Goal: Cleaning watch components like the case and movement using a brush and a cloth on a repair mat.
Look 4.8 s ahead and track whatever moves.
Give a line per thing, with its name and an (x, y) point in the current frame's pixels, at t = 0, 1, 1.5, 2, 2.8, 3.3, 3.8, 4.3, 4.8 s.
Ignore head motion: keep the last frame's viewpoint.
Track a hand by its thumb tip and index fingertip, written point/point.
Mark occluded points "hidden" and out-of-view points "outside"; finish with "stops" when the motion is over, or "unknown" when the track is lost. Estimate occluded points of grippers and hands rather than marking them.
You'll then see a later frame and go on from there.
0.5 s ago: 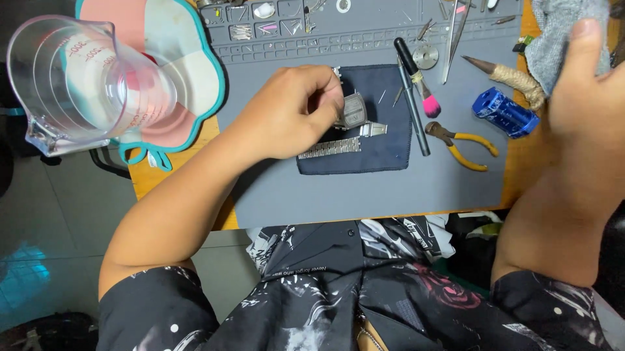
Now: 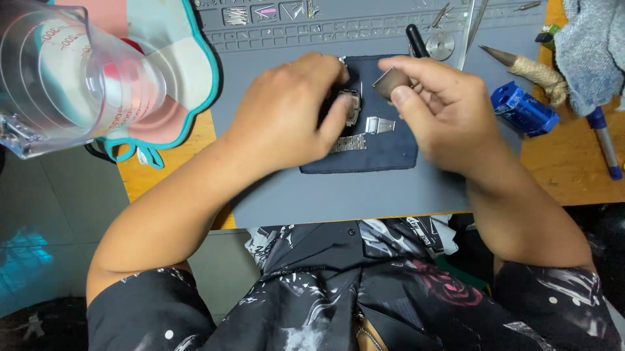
silver watch case with movement: (350, 107) (379, 74) (384, 85) (386, 87) (385, 90) (385, 92) (391, 97) (394, 98) (394, 107)
steel watch case back: (392, 84) (403, 87) (394, 89) (393, 92) (391, 92) (389, 91) (391, 100) (394, 101) (394, 110)
left hand: (346, 100)/(340, 87) (377, 104)/(384, 45) (380, 113)/(389, 51) (383, 116)/(388, 50) (383, 117)/(388, 54) (377, 108)/(390, 59) (377, 111)/(381, 62) (376, 103)/(383, 85) (375, 106)/(388, 90)
right hand: (397, 93)/(381, 65) (406, 91)/(415, 73) (400, 91)/(411, 75) (402, 90)/(412, 69) (400, 86)/(409, 73) (394, 86)/(407, 80) (399, 102)/(403, 85) (402, 102)/(404, 86) (401, 109)/(401, 105)

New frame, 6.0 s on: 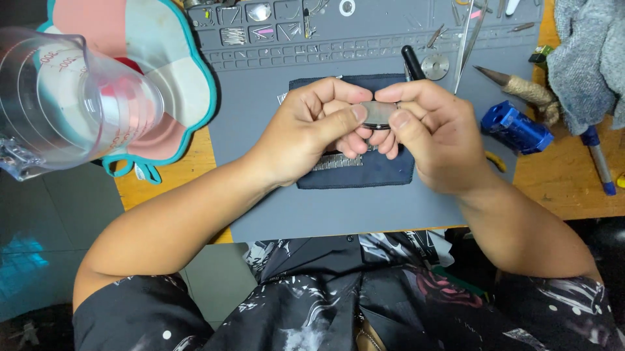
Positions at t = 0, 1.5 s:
silver watch case with movement: (378, 119) (385, 145)
steel watch case back: (378, 113) (385, 147)
left hand: (361, 114)/(370, 102) (368, 144)/(379, 135)
right hand: (393, 113)/(381, 99) (381, 139)/(391, 136)

